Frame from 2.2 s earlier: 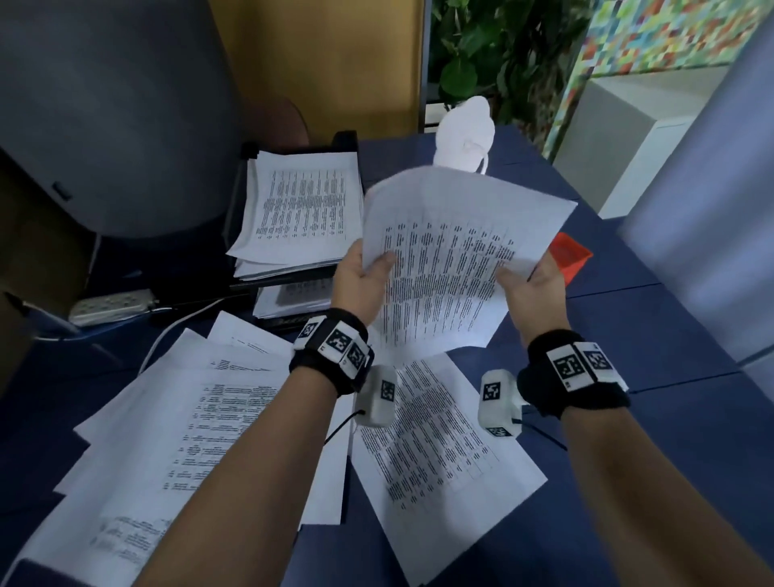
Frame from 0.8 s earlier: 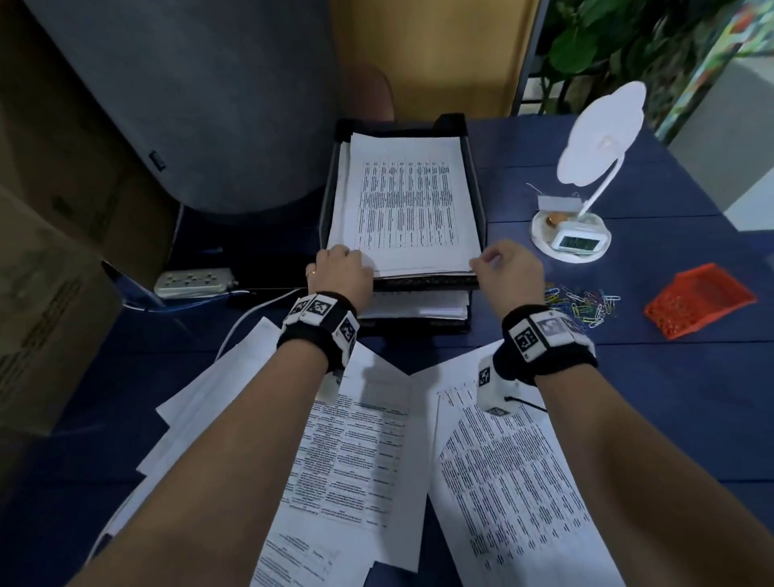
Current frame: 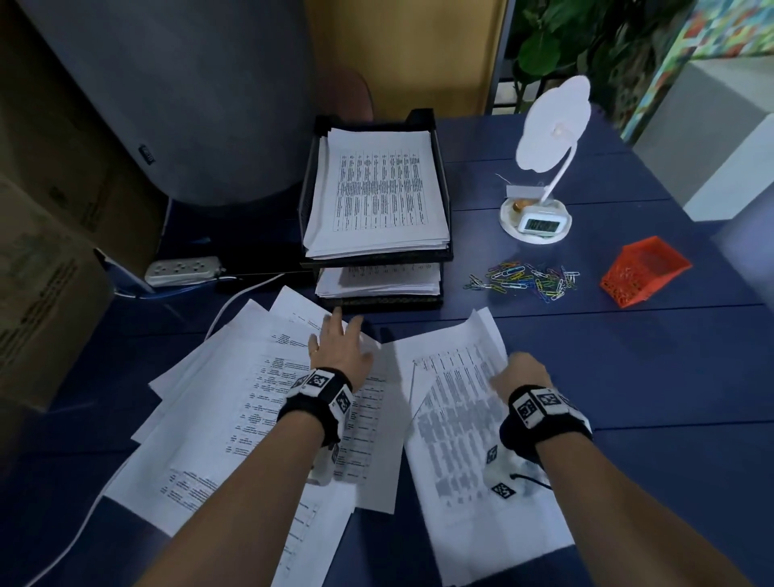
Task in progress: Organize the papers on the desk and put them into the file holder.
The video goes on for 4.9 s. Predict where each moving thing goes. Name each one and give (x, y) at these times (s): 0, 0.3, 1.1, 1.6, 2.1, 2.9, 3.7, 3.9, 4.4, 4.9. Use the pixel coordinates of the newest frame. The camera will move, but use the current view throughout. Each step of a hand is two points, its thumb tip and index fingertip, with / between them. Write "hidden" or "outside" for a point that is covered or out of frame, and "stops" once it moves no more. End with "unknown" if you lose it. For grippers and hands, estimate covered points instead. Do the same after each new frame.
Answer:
printed paper sheets: (472, 442) (488, 343) (413, 250) (371, 204) (375, 188) stops
large pile of printed papers: (260, 424) (260, 424) (260, 424) (260, 424) (260, 424) (260, 424) (240, 429) (234, 425) (226, 451) (274, 431)
left hand: (367, 348)/(357, 312) (385, 333)/(354, 303) (347, 253)/(338, 235) (302, 188)/(295, 182) (317, 235)/(321, 223) (269, 273)/(267, 265) (226, 385)/(187, 364) (215, 375)/(183, 360) (201, 386)/(188, 382) (231, 386)/(219, 379)
right hand: (498, 379)/(505, 379) (488, 312)/(497, 306) (459, 255)/(467, 225) (443, 278)/(438, 279) (438, 207)/(433, 206) (386, 253)/(396, 259) (348, 394)/(361, 347) (345, 386)/(363, 327) (304, 392)/(310, 374) (393, 374)/(393, 360)

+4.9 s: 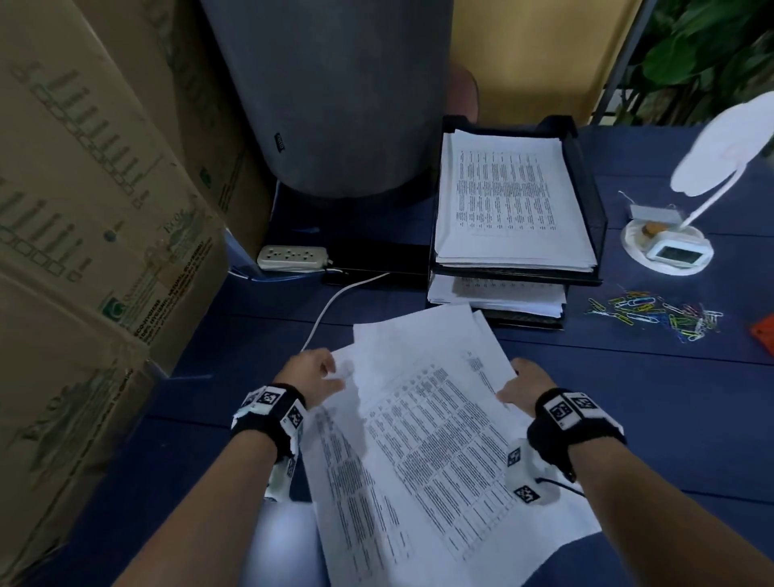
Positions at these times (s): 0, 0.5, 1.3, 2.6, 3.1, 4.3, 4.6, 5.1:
large pile of printed papers: (429, 448) (449, 450) (467, 197) (506, 258) (499, 262) (507, 169) (519, 154) (513, 194)
left hand: (342, 382)/(332, 373) (381, 386)/(342, 378) (393, 247)/(392, 224) (447, 200)/(446, 195) (438, 243)/(422, 224) (465, 215)/(444, 213) (454, 219)/(449, 183) (505, 249)/(486, 245)
right hand: (506, 395)/(504, 381) (492, 389)/(503, 380) (526, 231)/(540, 211) (587, 211)/(586, 203) (562, 249)/(581, 226) (590, 256)/(586, 244) (576, 226)/(582, 208) (613, 235)/(612, 247)

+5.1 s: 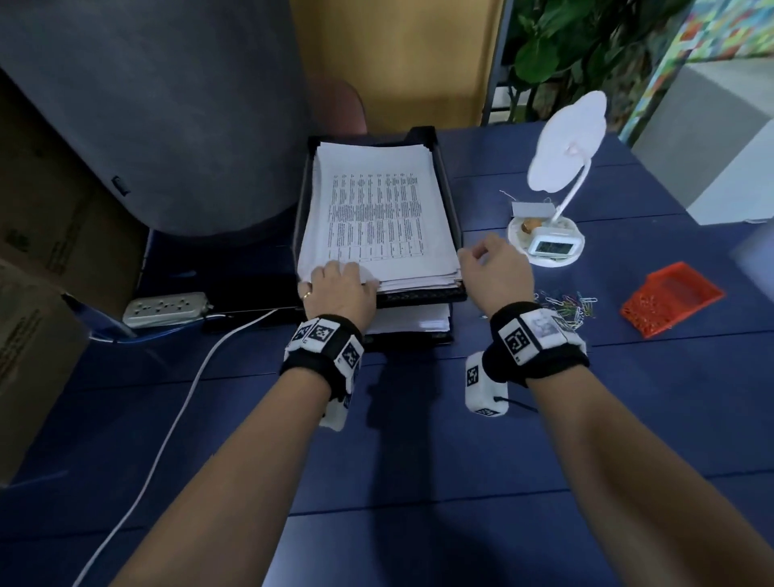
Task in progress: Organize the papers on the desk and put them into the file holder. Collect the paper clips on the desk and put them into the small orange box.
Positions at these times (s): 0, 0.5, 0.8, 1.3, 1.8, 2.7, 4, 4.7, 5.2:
small orange box: (669, 299) (669, 299) (672, 289) (570, 316) (485, 349) (500, 327) stops
colorful paper clips: (568, 310) (568, 310) (568, 310) (568, 310) (568, 310) (540, 305) (528, 301) (542, 317) (564, 331)
left hand: (371, 276)/(357, 272) (498, 373)/(508, 325) (504, 399)/(491, 348) (501, 393)/(484, 349) (488, 386)/(467, 335) (507, 360)/(486, 314) stops
right hand: (467, 249)/(471, 260) (609, 306)/(612, 297) (660, 319)/(675, 302) (596, 331)/(591, 327) (528, 360)/(514, 350) (561, 315)/(552, 295) (536, 299)/(524, 286) (551, 302)/(542, 302) (521, 300)/(516, 293)

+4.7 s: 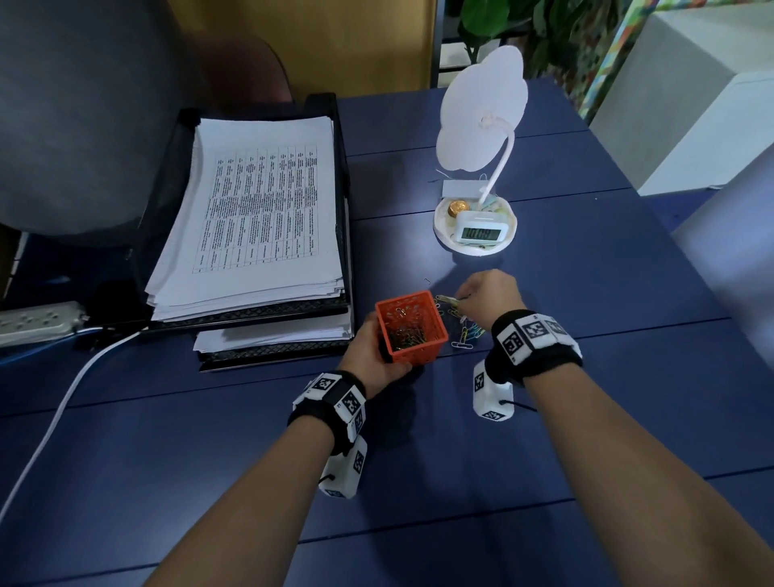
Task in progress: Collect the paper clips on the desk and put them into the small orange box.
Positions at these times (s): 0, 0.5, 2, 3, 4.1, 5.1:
small orange box: (411, 327) (408, 331) (406, 339) (406, 338) (404, 346) (391, 349)
colorful paper clips: (457, 317) (465, 341) (449, 324) (440, 317) (435, 306) (389, 358)
left hand: (411, 366)/(399, 320) (408, 368)/(395, 320) (403, 383)/(393, 328) (406, 382)/(395, 330) (407, 393)/(393, 336) (391, 394)/(379, 334)
right hand: (466, 300)/(457, 300) (417, 306)/(413, 298) (472, 334)/(466, 334) (456, 311)/(440, 309) (455, 307)/(446, 299) (445, 320)/(442, 317)

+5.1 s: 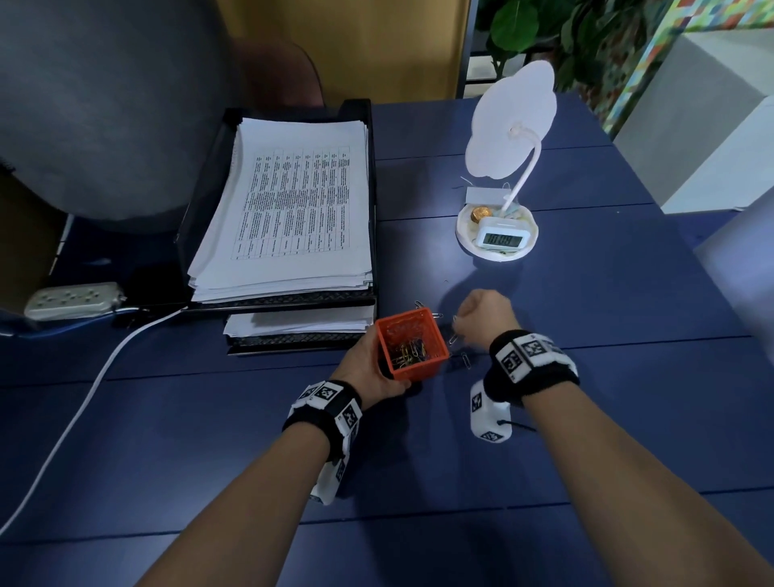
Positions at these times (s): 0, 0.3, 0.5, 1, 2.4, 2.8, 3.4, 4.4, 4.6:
small orange box: (411, 345) (409, 348) (401, 355) (383, 356) (389, 372) stops
colorful paper clips: (409, 353) (407, 355) (397, 363) (380, 363) (387, 379) stops
left hand: (409, 388)/(400, 330) (405, 387)/(397, 330) (400, 398)/(392, 338) (386, 397)/(369, 339) (391, 418)/(373, 354) (391, 418)/(375, 356) (387, 416)/(373, 355) (388, 418)/(370, 351) (382, 415)/(371, 354)
right hand: (464, 320)/(462, 317) (417, 321)/(417, 315) (422, 306)/(419, 311) (428, 314)/(418, 290) (463, 391)/(457, 387) (470, 395)/(467, 396) (404, 333)/(405, 340) (469, 400)/(467, 388) (467, 402)/(474, 406)

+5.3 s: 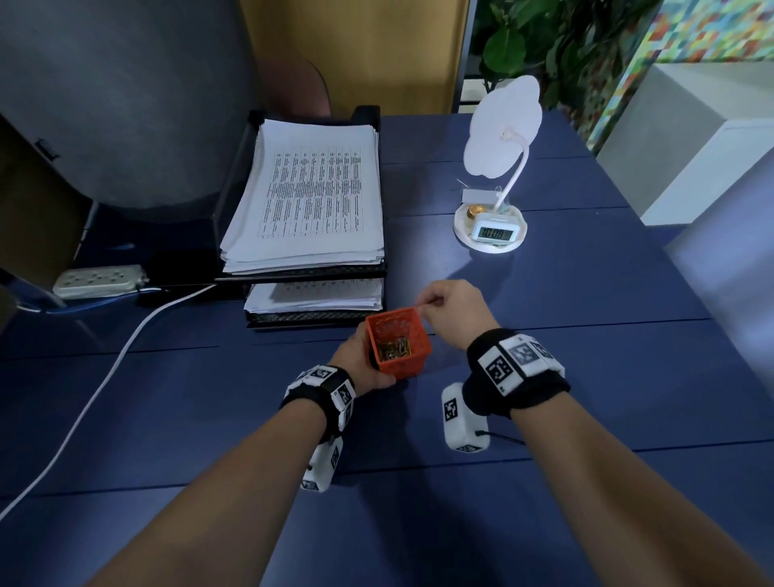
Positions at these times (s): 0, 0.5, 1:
small orange box: (398, 343) (408, 334) (418, 285)
colorful paper clips: (394, 349) (409, 337) (418, 282)
left hand: (395, 382)/(383, 324) (379, 392)/(367, 328) (350, 393)/(344, 331)
right hand: (427, 303)/(417, 307) (407, 356)/(413, 299) (434, 296)/(433, 243)

